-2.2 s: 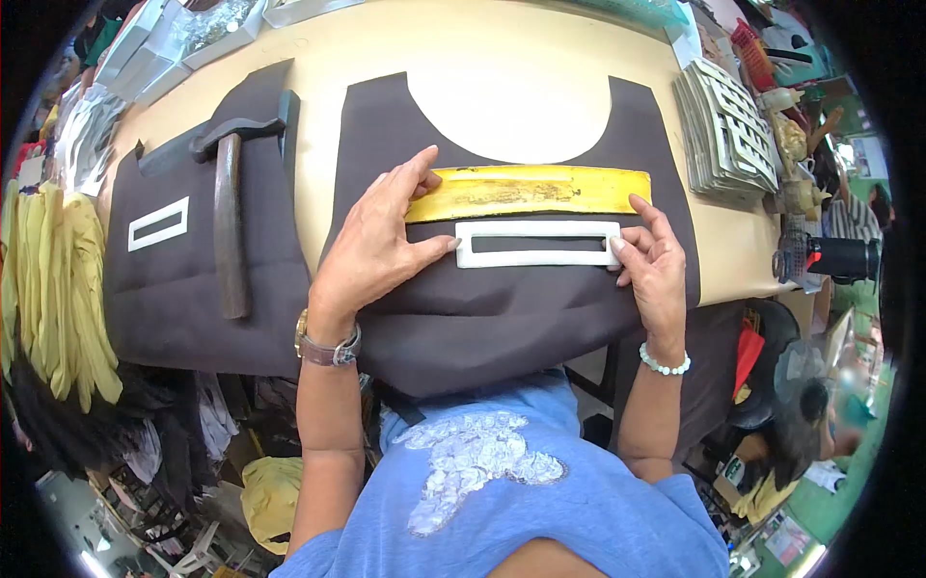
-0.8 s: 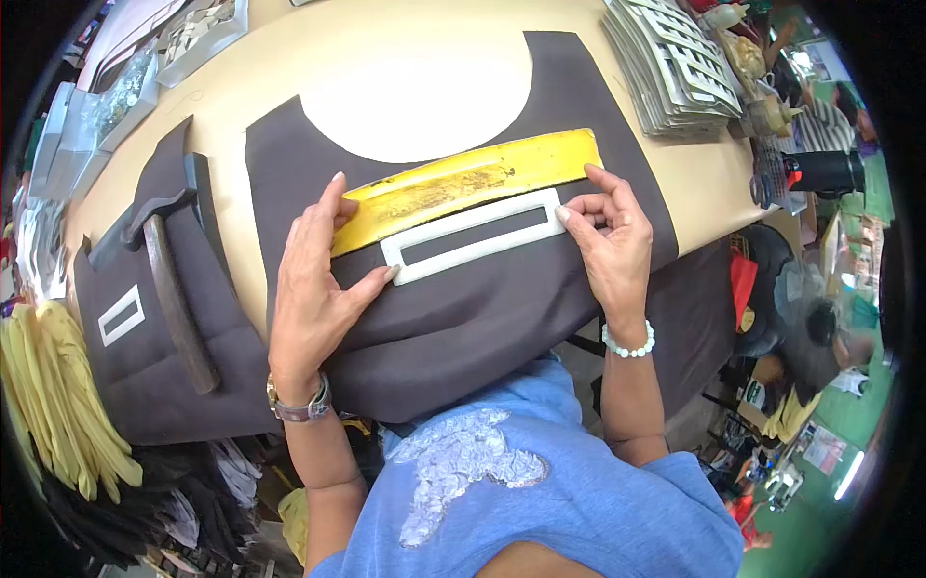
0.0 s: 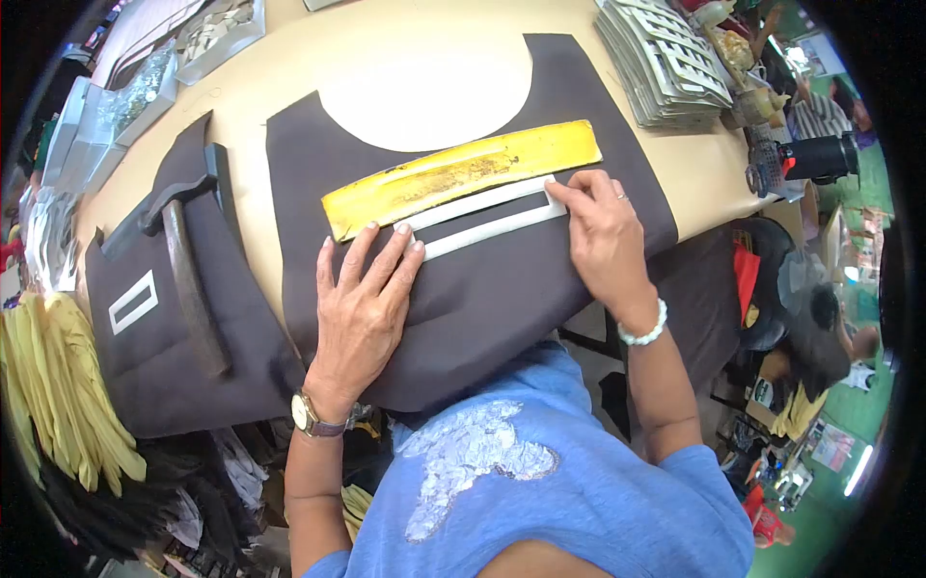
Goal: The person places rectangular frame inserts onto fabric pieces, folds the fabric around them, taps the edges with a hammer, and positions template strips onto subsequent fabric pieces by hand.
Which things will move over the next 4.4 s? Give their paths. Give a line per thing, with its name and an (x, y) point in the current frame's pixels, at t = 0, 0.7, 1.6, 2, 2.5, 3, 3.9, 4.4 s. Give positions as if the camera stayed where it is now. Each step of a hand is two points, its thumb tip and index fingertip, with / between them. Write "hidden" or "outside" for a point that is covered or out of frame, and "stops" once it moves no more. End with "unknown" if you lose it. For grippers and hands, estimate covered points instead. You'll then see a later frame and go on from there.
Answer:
yellow template strip: (463, 171) (463, 171) (463, 171) (463, 171) (463, 171) (468, 167) (394, 103) (394, 103)
white rectangular frame insert: (482, 218) (494, 211) (480, 219) (480, 222) (482, 223) (483, 227) (482, 295) hidden
dark fabric piece with curved cutout: (477, 282) (477, 282) (477, 282) (477, 282) (477, 282) (477, 282) (516, 305) (159, 519)
left hand: (400, 283)/(418, 247) (401, 291)/(414, 245) (400, 285)/(416, 248) (402, 290)/(417, 253) (397, 292)/(414, 251) (385, 299)/(385, 257) (375, 385)/(348, 339) unknown
right hand: (575, 211)/(559, 184) (398, 328)/(405, 218) (480, 245)/(469, 204) (569, 202)/(566, 167) (556, 250)/(544, 214) (605, 166)/(593, 141) (645, 194)/(652, 188) unknown

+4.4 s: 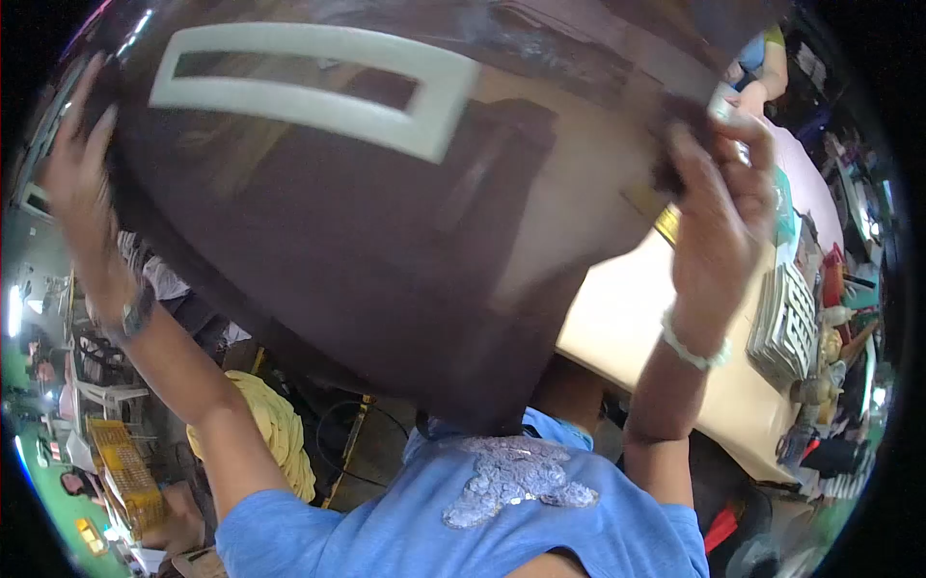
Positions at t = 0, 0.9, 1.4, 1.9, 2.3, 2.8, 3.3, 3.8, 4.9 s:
white rectangular frame insert: (311, 84) (384, 88) (408, 129) (404, 122) (398, 131) (399, 135) (400, 135) (401, 134) (382, 133)
dark fabric piece with curved cutout: (405, 217) (410, 185) (428, 210) (416, 199) (415, 202) (414, 196) (420, 201) (421, 202) (382, 187)
hammer with dark wooden handle: hidden hidden hidden hidden hidden hidden hidden (558, 170) (477, 164)
left hand: (106, 105)/(103, 63) (302, 68)/(316, 38) (302, 175)/(293, 163) (304, 141)/(305, 133) (362, 130)/(337, 107) (429, 122)/(399, 97) (442, 130)/(408, 102) (449, 135)/(409, 101) (411, 135)/(407, 108)
right hand: (685, 147)/(713, 116) (510, 127)/(523, 99) (532, 131)/(540, 105) (517, 137)/(532, 112) (512, 147)/(532, 119) (522, 146)/(540, 126) (552, 152)/(571, 122) (613, 150)/(627, 121) (629, 358)/(660, 336)

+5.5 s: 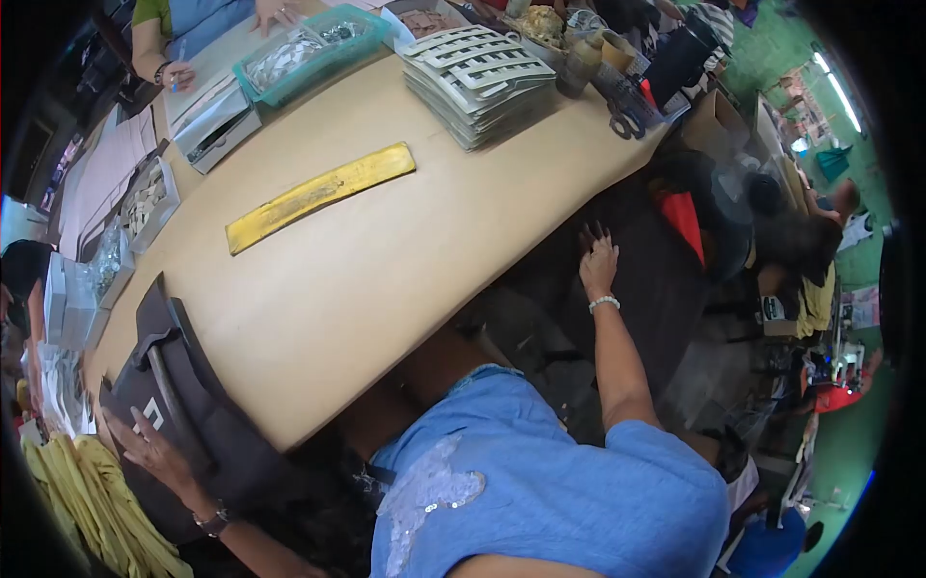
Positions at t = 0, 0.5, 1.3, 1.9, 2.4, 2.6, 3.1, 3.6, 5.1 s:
dark fabric piece with curved cutout: (637, 275) (622, 261) (320, 303) (329, 323) (167, 413) (209, 374) (363, 303) (219, 361) (341, 325)
left hand: (136, 417)/(108, 405) (331, 377)/(283, 332) (268, 364)/(255, 342) (331, 395)/(290, 368) (192, 354)/(165, 321) (231, 402)/(167, 394) (379, 370)/(335, 325) (199, 391)/(169, 347) (410, 379)/(324, 344)
right hand: (585, 245)/(586, 226) (668, 205)/(662, 203) (430, 222)/(464, 180) (420, 237)/(436, 225) (418, 49)/(450, 4) (436, 127)/(423, 102) (480, 189)/(476, 172) (501, 161)/(489, 111) (411, 256)/(410, 186)

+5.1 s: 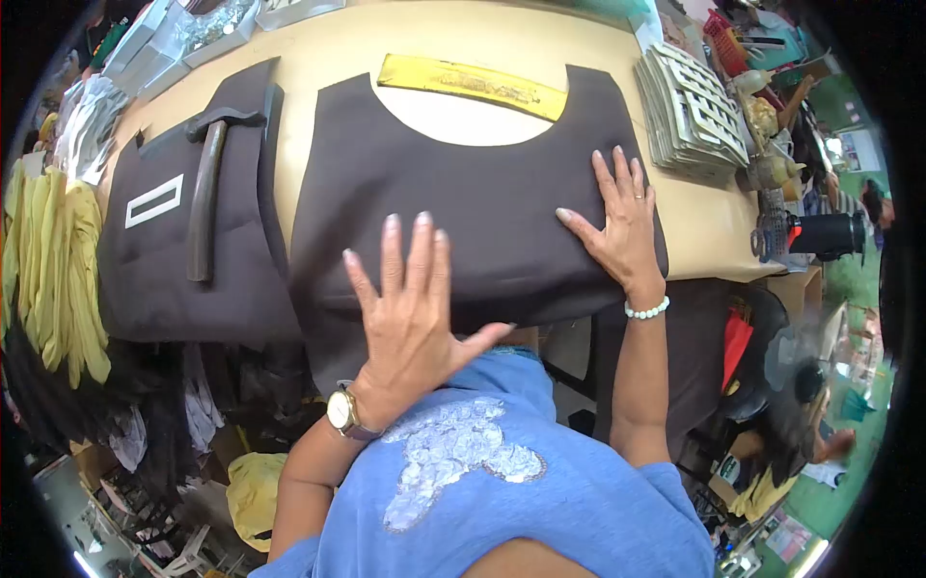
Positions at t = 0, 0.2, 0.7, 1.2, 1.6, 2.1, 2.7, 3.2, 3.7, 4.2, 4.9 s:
yellow template strip: (475, 82) (475, 82) (440, 11) (491, 185) (489, 102) (504, 61) (504, 61) (504, 61) (504, 61) (504, 61) (477, 77)
dark fabric piece with curved cutout: (477, 231) (470, 236) (448, 246) (481, 248) (485, 219) (489, 183) (487, 194) (491, 209) (492, 201) (493, 197) (479, 203)
left hand: (494, 325)/(439, 235) (536, 303)/(527, 215) (537, 302)/(509, 221) (496, 290)/(453, 223) (439, 175)/(385, 113) (447, 204)/(401, 119) (327, 251)/(321, 251) (323, 283)/(295, 245) (448, 254)/(420, 193) (435, 168)/(397, 117) (400, 118)/(358, 76)
right hand: (560, 213)/(599, 155) (554, 150)/(585, 112) (473, 18)/(480, 8) (609, 219)/(640, 191) (581, 128)/(611, 104) (634, 164)/(670, 141) (678, 240)/(677, 254) (676, 259)/(697, 255) (607, 181)/(645, 159) (568, 169)/(610, 143) (595, 108)/(616, 99)

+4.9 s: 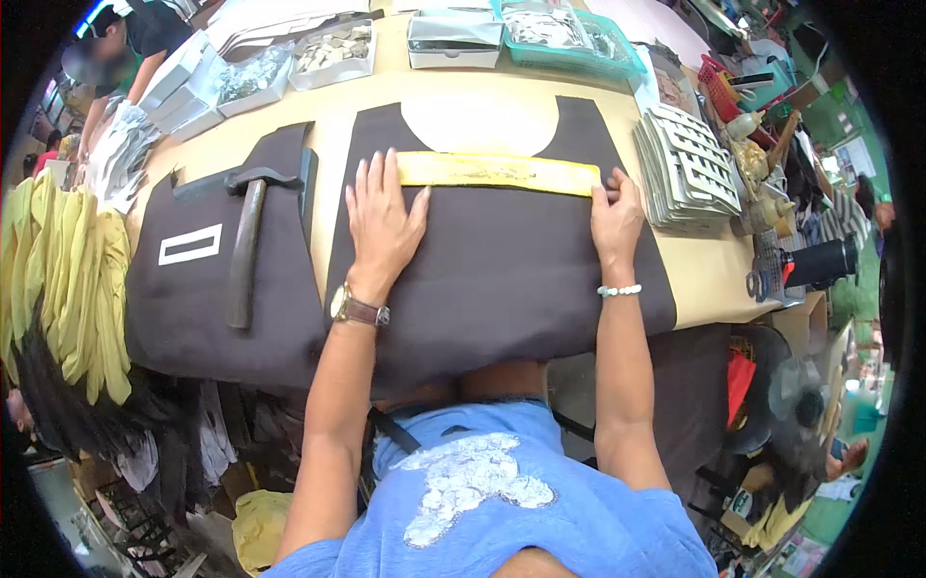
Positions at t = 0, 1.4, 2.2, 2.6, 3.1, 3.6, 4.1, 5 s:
left hand: (426, 193)/(389, 152) (416, 222)/(378, 184) (404, 225)/(398, 202) (403, 225)/(397, 202) (402, 225)/(395, 200) (404, 224)/(399, 203) (409, 229)/(406, 190) (475, 254)/(460, 203)
right hand: (597, 179)/(615, 168) (591, 213)/(608, 185) (589, 214)/(595, 192) (589, 215)/(596, 191) (587, 215)/(597, 194) (585, 216)/(599, 194) (720, 204)/(742, 188) (855, 227)/(872, 241)

